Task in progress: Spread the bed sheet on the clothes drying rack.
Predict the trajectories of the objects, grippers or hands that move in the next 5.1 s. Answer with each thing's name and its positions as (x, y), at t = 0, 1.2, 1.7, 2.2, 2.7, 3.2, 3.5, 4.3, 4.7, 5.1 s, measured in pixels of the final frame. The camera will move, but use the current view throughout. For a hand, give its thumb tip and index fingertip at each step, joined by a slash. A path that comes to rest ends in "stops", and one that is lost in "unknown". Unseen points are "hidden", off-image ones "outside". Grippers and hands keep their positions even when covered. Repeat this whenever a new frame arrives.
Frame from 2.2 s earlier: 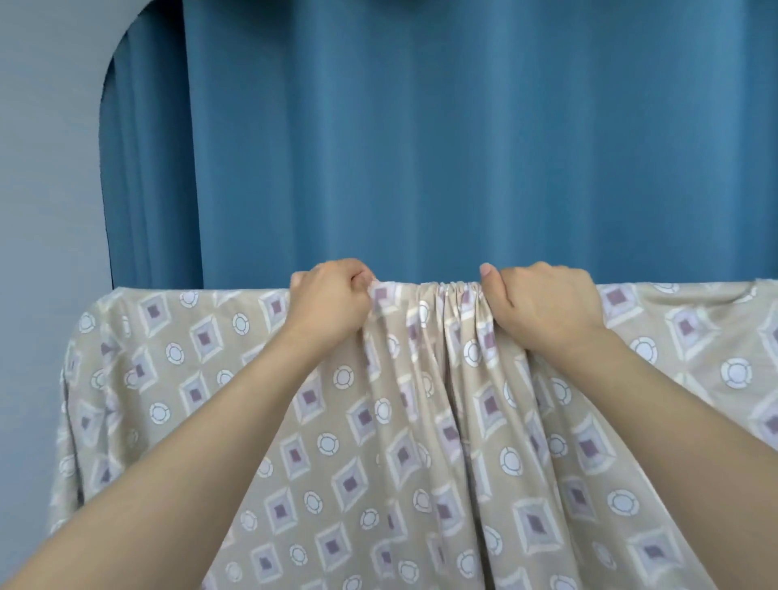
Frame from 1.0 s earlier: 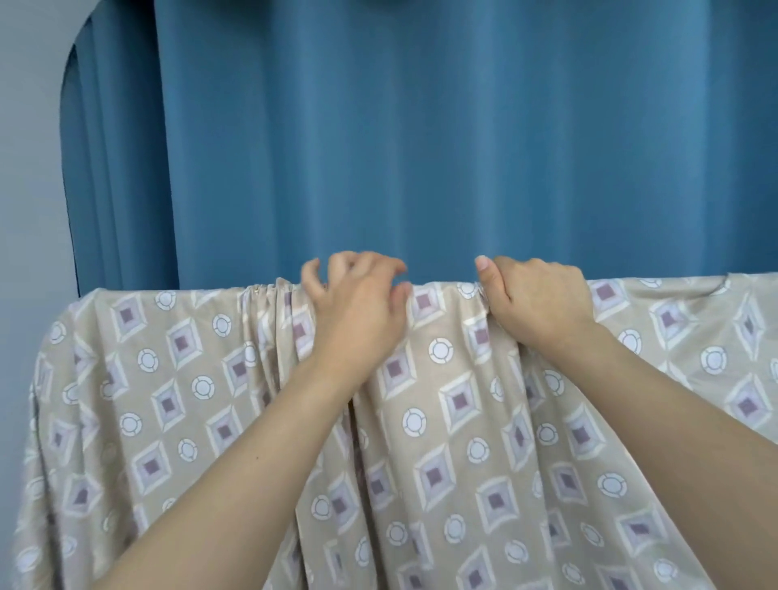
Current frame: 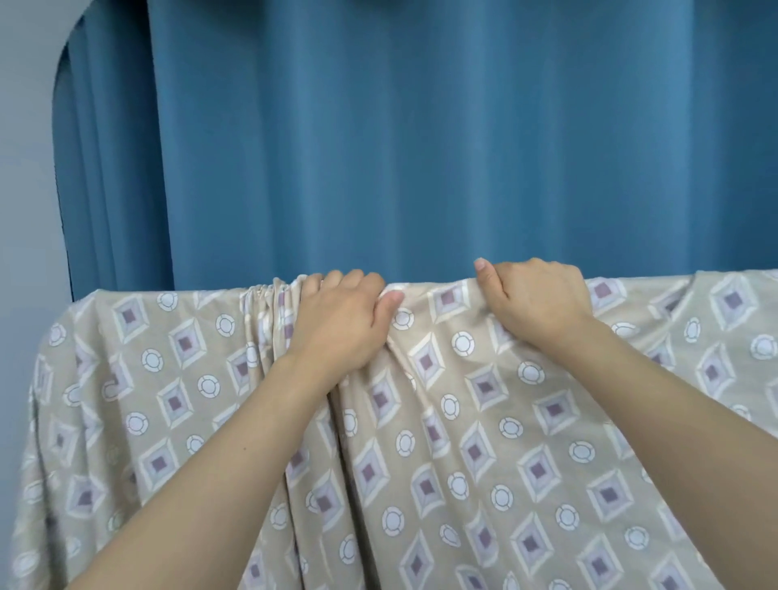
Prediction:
beige patterned bed sheet: (425, 426) (469, 436) (457, 425) (495, 435) (509, 432) (417, 427) (405, 427) (287, 411) (246, 418) (214, 428)
left hand: (394, 286)/(375, 303) (445, 273)/(446, 279) (400, 277)/(398, 292) (555, 270)/(543, 259) (501, 268)/(482, 276) (374, 275)/(365, 289) (334, 286)/(329, 303) (215, 277)/(227, 288) (125, 269)/(145, 272) (60, 300)/(86, 291)
right hand: (481, 257)/(510, 299) (569, 248)/(600, 298) (575, 247)/(605, 290) (682, 230)/(680, 252) (664, 249)/(678, 298) (421, 255)/(444, 287) (427, 260)/(458, 303) (249, 264)/(284, 291) (271, 266)/(307, 299) (133, 281)/(176, 301)

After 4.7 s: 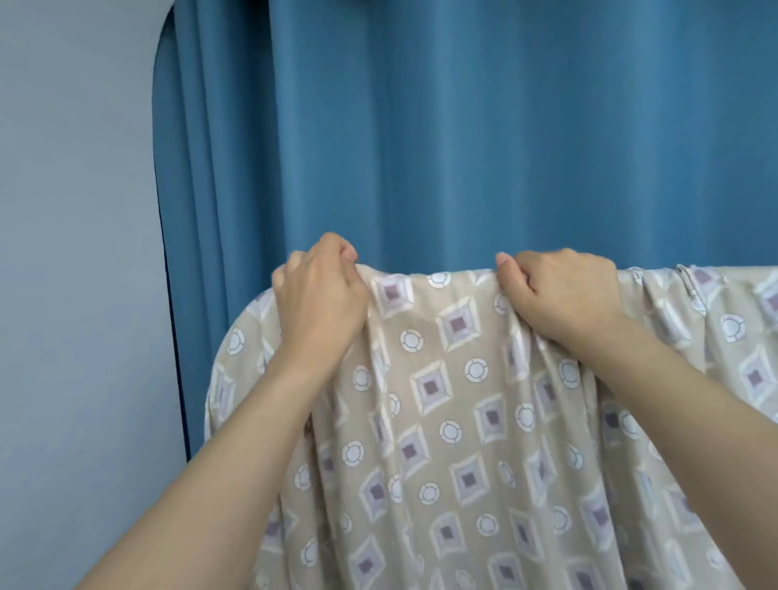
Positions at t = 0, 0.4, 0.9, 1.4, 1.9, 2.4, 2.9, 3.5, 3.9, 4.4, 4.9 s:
beige patterned bed sheet: (498, 426) (465, 438) (399, 435) (414, 470) (418, 469) (474, 437) (522, 442) (551, 435) (557, 430) stops
left hand: (333, 253)/(346, 256) (253, 290)/(274, 279) (131, 311)/(144, 299) (218, 320)/(258, 364) (187, 319)/(200, 348) (289, 261)/(298, 273) (343, 272)/(353, 264) (407, 246)/(399, 240) (433, 257)/(425, 260) (519, 250)/(492, 274) (460, 269)/(439, 282)
right hand: (506, 250)/(536, 288) (350, 266)/(386, 290) (355, 252)/(386, 281) (377, 257)/(400, 291) (367, 259)/(389, 292) (443, 245)/(469, 277) (520, 239)/(547, 287) (697, 219)/(706, 272) (706, 235)/(711, 284) (710, 240)/(713, 278) (588, 255)/(606, 291)

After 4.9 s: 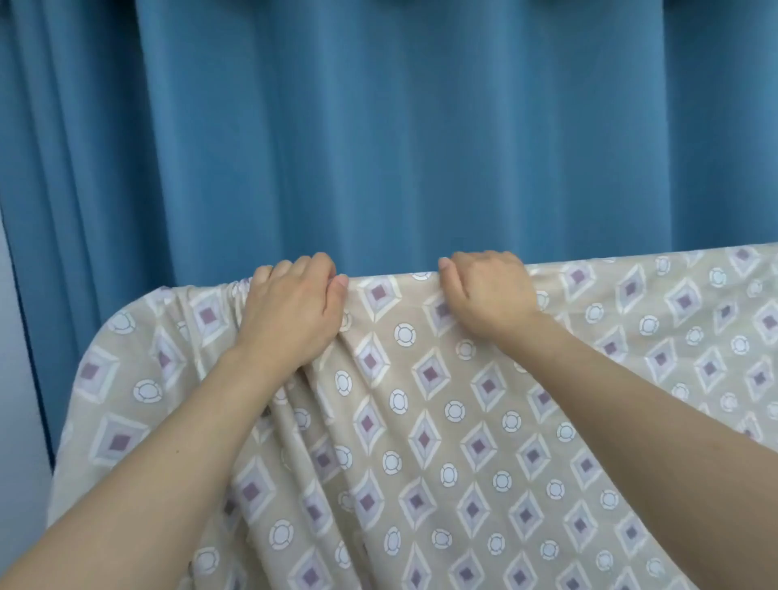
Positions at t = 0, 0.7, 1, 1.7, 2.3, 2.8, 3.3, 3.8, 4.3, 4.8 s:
beige patterned bed sheet: (432, 420) (277, 484) (294, 506) (255, 519) outside outside outside outside (270, 516) (300, 452)
left hand: (335, 274)/(321, 287) (95, 527)/(103, 516) outside outside outside outside outside outside (52, 427)/(102, 420) (11, 390)/(38, 398)
right hand: (449, 256)/(467, 287) (131, 330)/(157, 292) (94, 488)/(124, 446) outside/(32, 585) (28, 585)/(1, 574) outside outside (41, 568)/(51, 526) (135, 371)/(124, 301) (189, 270)/(210, 297)

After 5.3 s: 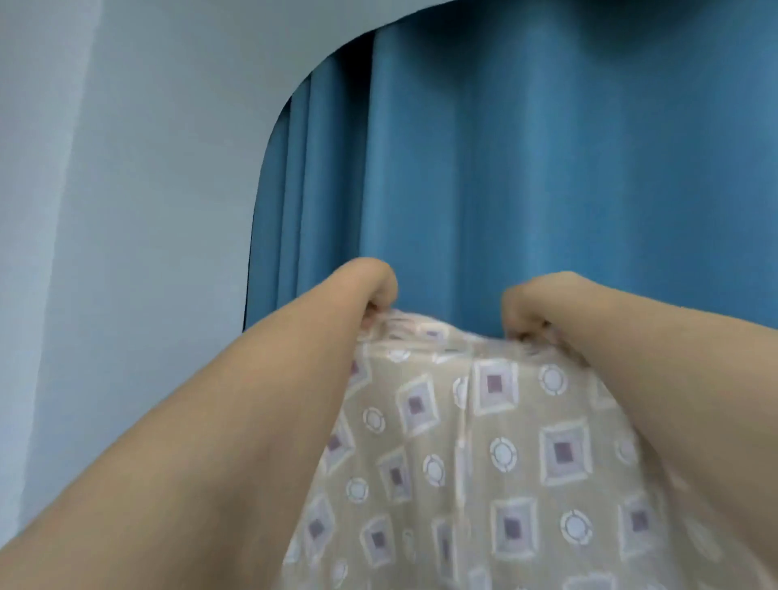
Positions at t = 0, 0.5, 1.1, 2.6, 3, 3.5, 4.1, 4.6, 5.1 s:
beige patterned bed sheet: (498, 468) (504, 534) (488, 566) (529, 488) (515, 522) (476, 560) outside outside outside
left hand: (374, 311)/(376, 325) (344, 373)/(331, 389) (257, 483)/(265, 512) (448, 357)/(452, 378) (325, 414)/(339, 431) (309, 471)/(316, 505) outside outside outside
right hand: (521, 340)/(527, 343) (383, 350)/(403, 402) (412, 359)/(440, 376) (472, 333)/(491, 364) (481, 333)/(492, 364) (379, 346)/(375, 337) (307, 390)/(344, 382) (308, 403)/(335, 394) (311, 413)/(339, 402)

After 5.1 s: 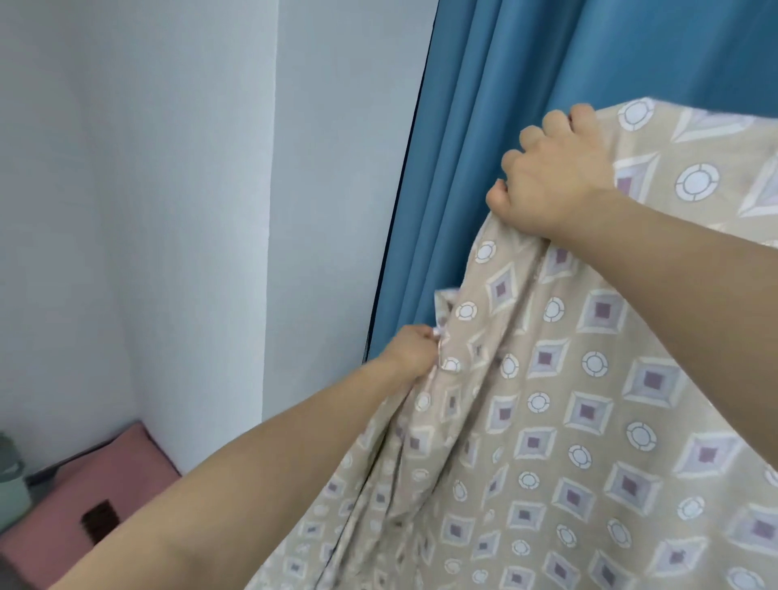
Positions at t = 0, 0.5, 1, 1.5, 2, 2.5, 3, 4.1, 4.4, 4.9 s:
beige patterned bed sheet: (565, 371) (565, 384) (542, 377) (486, 426) (446, 484) (437, 481) (484, 431) (628, 392) (655, 363) outside
left hand: (437, 345)/(441, 350) (410, 401)/(392, 385) (340, 445)/(336, 450) (294, 479)/(304, 486) (325, 473)/(323, 462) (288, 416)/(294, 422) (393, 381)/(398, 387) (456, 307)/(445, 331) (430, 216)/(448, 231) (718, 20)/(699, 62)
right hand: (502, 171)/(527, 172) (487, 194)/(518, 202) (378, 411)/(397, 385) (372, 405)/(401, 390) (371, 383)/(367, 377) (362, 380)/(371, 372) (421, 303)/(422, 295) (608, 188)/(643, 118) (699, 118)/(696, 116) outside

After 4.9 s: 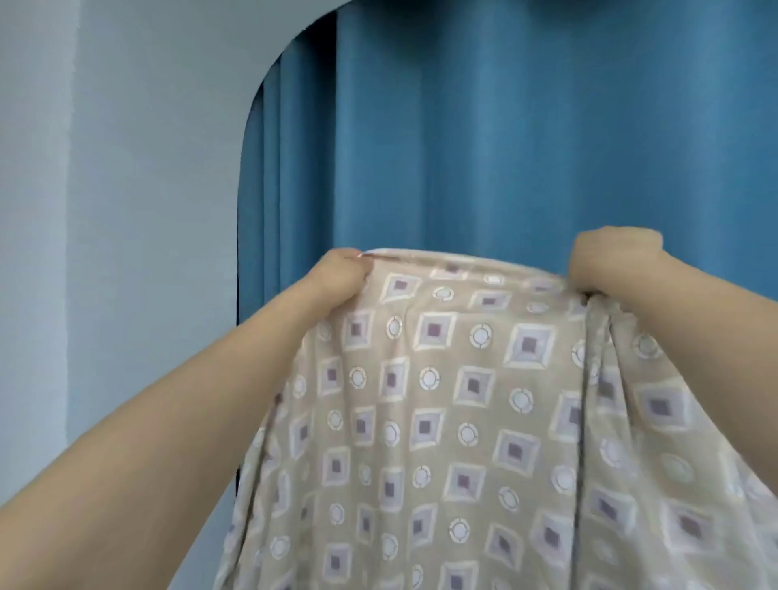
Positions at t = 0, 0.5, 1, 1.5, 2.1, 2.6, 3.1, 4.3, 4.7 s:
beige patterned bed sheet: (492, 432) (539, 460) (673, 479) (746, 509) (608, 488) (412, 506) outside outside outside
left hand: (369, 259)/(371, 280) (489, 293)/(461, 329) (552, 289)/(527, 323) (640, 292)/(606, 332) (440, 304)/(418, 333) (256, 437)/(278, 441) outside outside outside
right hand: (591, 283)/(591, 279) (502, 289)/(534, 315) outside outside (624, 292)/(662, 341) (277, 371)/(291, 330) (228, 504)/(235, 502) (200, 514)/(193, 513) outside

